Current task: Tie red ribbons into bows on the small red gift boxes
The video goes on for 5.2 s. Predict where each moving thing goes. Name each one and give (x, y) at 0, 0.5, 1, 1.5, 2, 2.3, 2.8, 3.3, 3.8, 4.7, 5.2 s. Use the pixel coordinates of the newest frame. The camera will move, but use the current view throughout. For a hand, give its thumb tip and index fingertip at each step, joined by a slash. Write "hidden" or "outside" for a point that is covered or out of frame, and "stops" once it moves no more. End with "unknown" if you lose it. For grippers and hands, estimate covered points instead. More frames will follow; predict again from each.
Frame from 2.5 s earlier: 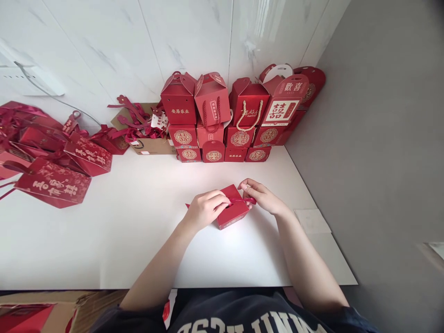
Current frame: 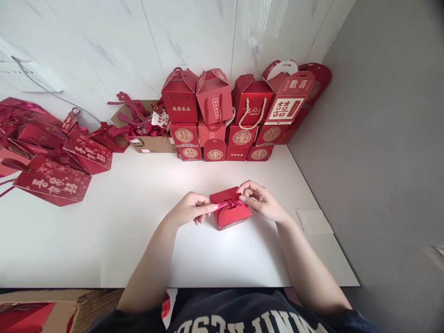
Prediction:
small red gift box: (230, 209) (229, 208) (229, 211) (229, 214) (228, 214) (228, 214) (226, 213) stops
red satin ribbon: (230, 203) (228, 205) (230, 208) (228, 210) (226, 211) (227, 211) (226, 209) (226, 207) (227, 206) (224, 207) (223, 204)
left hand: (219, 206)/(207, 216) (211, 208)/(197, 215) (217, 205)/(208, 215) (215, 217)/(201, 222) (214, 216)/(207, 224) (213, 221)/(201, 223) (213, 216)/(216, 215) (224, 208)/(224, 211) (224, 209)/(224, 208) (226, 208)/(226, 209) (227, 209)/(216, 206)
right hand: (241, 196)/(239, 195) (244, 195)/(246, 196) (241, 204)/(251, 215) (242, 205)/(250, 213) (241, 202)/(250, 213) (239, 203)/(250, 211) (238, 201)/(248, 210) (235, 202)/(245, 210) (238, 205)/(236, 211) (228, 206)/(219, 204) (227, 200)/(226, 205)

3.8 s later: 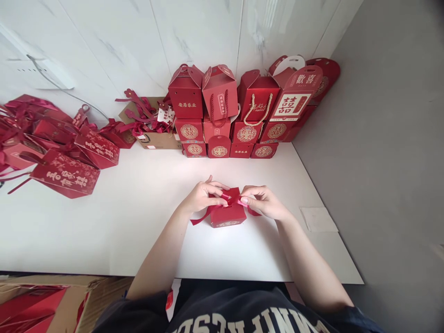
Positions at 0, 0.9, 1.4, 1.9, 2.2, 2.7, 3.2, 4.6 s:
left hand: (228, 204)/(228, 203) (230, 202)/(229, 204) (230, 204)/(220, 201) (227, 201)/(215, 199) (227, 198)/(217, 199) (230, 201)/(221, 199) (227, 203)/(228, 201) (224, 197)/(216, 201)
right hand: (242, 200)/(240, 205) (231, 200)/(222, 198) (230, 195)/(229, 200) (228, 204)/(224, 199) (232, 200)/(229, 203) (235, 203)/(231, 207) (234, 201)/(235, 202) (233, 197)/(231, 197)

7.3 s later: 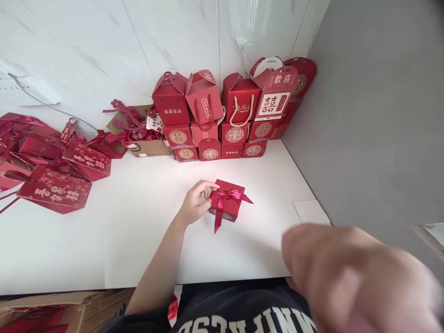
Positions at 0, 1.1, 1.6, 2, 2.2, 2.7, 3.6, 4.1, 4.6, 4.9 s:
left hand: (208, 200)/(218, 188) (217, 191)/(214, 198) (216, 188)/(208, 199) (219, 191)/(212, 200) (220, 192)/(214, 202) (223, 193)/(212, 201) (224, 201)/(214, 199) (224, 202)/(215, 200) stops
right hand: outside (248, 190)/(248, 195) (250, 194)/(250, 197) (232, 205)/(230, 199) (234, 199)/(233, 201) (235, 191)/(242, 200) (248, 184)/(243, 191) (220, 184)/(228, 197) (222, 187)/(227, 195) (222, 186)/(233, 203)

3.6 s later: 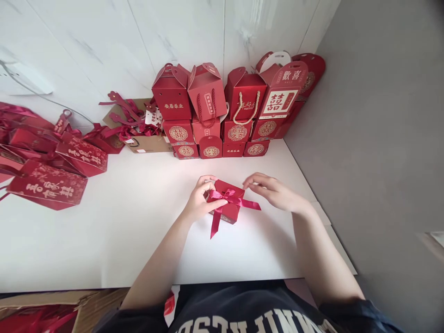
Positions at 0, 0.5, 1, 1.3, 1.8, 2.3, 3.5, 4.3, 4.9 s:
left hand: (225, 201)/(214, 199) (225, 203)/(215, 199) (225, 203)/(215, 200) (225, 205)/(216, 202) (220, 205)/(211, 206) (223, 212)/(212, 209) (221, 214)/(207, 208) (213, 194)/(206, 205) (210, 193)/(203, 204)
right hand: (250, 185)/(245, 191) (222, 184)/(230, 197) (224, 187)/(228, 195) (224, 186)/(234, 204) (225, 203)/(222, 207) (225, 200)/(232, 204) (229, 197)/(235, 206) (233, 189)/(239, 202) (236, 187)/(240, 199)

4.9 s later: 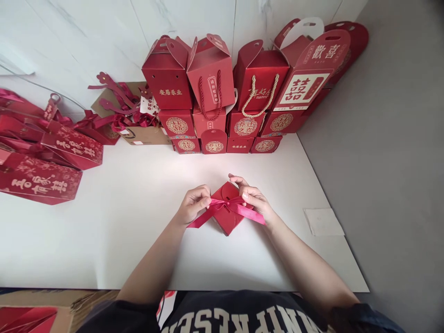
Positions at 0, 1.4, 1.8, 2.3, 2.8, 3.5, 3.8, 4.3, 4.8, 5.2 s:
small red gift box: (228, 208) (233, 216) (233, 216) (231, 212) (224, 209) (222, 208) (220, 199) (218, 207) (220, 212) (220, 212)
left hand: (211, 198)/(203, 209) (231, 212)/(225, 212) (223, 206)/(213, 213) (216, 202)/(210, 210) (208, 193)/(195, 207) (207, 191)/(196, 205) (216, 202)/(195, 205) (216, 203)/(194, 204) (219, 214)/(198, 209) (220, 214)/(201, 211)
right hand: (241, 194)/(245, 207) (239, 190)/(247, 204) (242, 188)/(243, 205) (242, 190)/(235, 186) (251, 200)/(255, 213) (251, 193)/(254, 202) (209, 232)/(202, 218) (228, 233)/(224, 236) (244, 210)/(237, 213) (227, 212)/(221, 196)

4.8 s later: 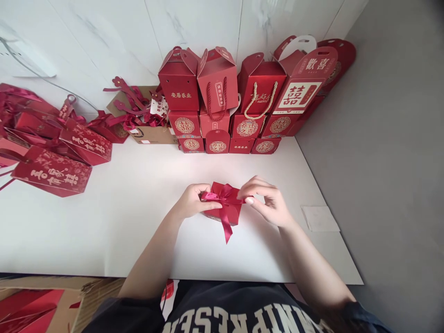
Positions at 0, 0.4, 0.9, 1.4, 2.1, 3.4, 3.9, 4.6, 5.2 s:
small red gift box: (223, 203) (223, 204) (221, 201) (223, 202) (222, 202) (228, 213) (228, 201) (227, 195) (233, 201)
red satin ribbon: (223, 200) (222, 199) (221, 196) (221, 196) (221, 197) (224, 206) (228, 195) (226, 189) (231, 195)
left hand: (222, 206)/(202, 201) (222, 206)/(205, 203) (221, 207)/(209, 206) (214, 195)/(200, 205) (213, 192)/(200, 204) (217, 222)/(222, 189) unknown
right hand: (246, 199)/(239, 203) (230, 204)/(224, 189) (231, 207)/(224, 185) (237, 200)/(229, 191) (236, 196)/(238, 199) (237, 199)/(238, 205) (236, 191)/(238, 200) (237, 188)/(237, 197) (243, 182)/(242, 196)

